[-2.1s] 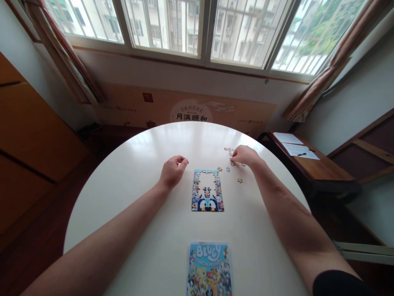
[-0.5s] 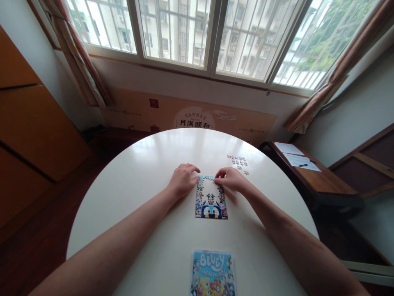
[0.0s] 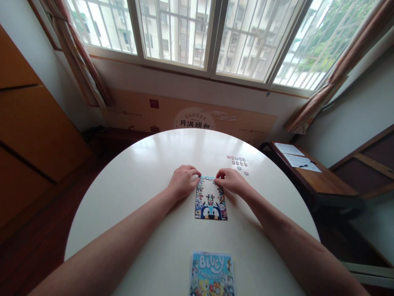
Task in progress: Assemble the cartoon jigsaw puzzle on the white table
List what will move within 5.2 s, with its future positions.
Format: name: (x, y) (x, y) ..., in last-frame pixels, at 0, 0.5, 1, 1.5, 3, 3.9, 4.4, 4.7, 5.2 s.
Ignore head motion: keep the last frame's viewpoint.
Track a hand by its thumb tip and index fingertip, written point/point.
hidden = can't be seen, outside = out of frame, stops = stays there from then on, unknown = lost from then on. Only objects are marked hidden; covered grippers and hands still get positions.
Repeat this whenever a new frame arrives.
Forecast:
light blue jigsaw piece: (235, 175) (235, 175) (235, 175) (235, 175) (232, 178) (225, 179) (218, 182) (216, 181) (208, 179)
left hand: (199, 178)/(201, 177) (198, 179)/(201, 177) (199, 178)/(201, 177) (198, 177)/(200, 176) (195, 170)/(197, 171) (205, 177)/(207, 176) (212, 183)/(215, 181) (212, 182)/(213, 184) (205, 178)/(206, 180)
right hand: (216, 181)/(216, 181) (229, 171)/(220, 172) (212, 186)/(213, 182) (210, 192)/(211, 178) (231, 177)/(231, 175) (225, 177)/(222, 176) (215, 182)/(214, 178) (215, 181)/(213, 177) (225, 176)/(218, 177)

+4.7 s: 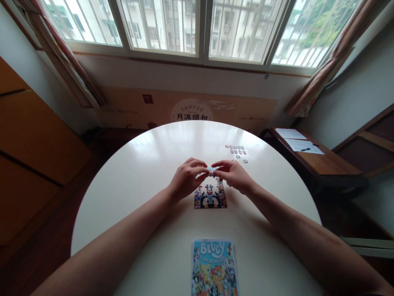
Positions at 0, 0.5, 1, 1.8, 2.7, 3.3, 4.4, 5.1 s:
left hand: (209, 173)/(210, 174) (202, 170)/(204, 171) (202, 170)/(203, 171) (203, 171)/(204, 172) (203, 165)/(205, 166) (211, 171)/(209, 173) (204, 171)/(205, 170) (205, 172)/(205, 172)
right hand: (212, 172)/(210, 168) (223, 166)/(216, 167) (218, 170)/(212, 171) (216, 172)/(211, 174) (216, 165)/(214, 164) (213, 167)/(212, 165) (221, 167)/(214, 167) (218, 172)/(211, 175)

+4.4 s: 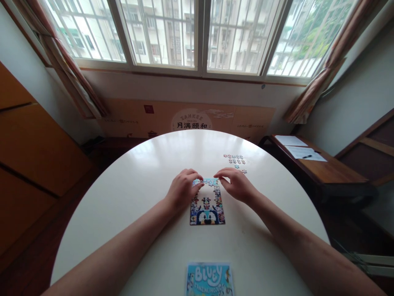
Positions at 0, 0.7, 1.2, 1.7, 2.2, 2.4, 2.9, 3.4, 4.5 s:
left hand: (202, 183)/(203, 182) (203, 184)/(203, 183) (203, 183)/(205, 181) (204, 184)/(206, 183) (201, 185)/(207, 182) (203, 186)/(209, 185) (188, 179)/(200, 177) (189, 180)/(199, 180) (196, 183)/(204, 181)
right hand: (220, 178)/(212, 178) (217, 184)/(209, 187) (217, 185)/(210, 188) (217, 185)/(209, 188) (217, 184)/(209, 187) (217, 184)/(209, 187) (217, 185)/(211, 188) (216, 184)/(211, 188) (261, 158)/(254, 152)

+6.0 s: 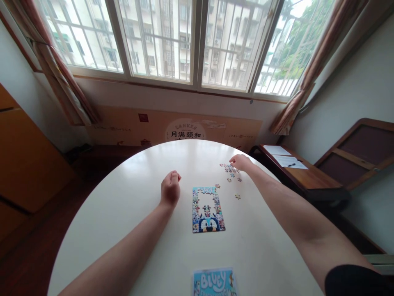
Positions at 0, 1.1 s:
multicolored jigsaw piece: (232, 163) (212, 177)
right hand: (231, 165)/(229, 163) (212, 175)/(213, 172)

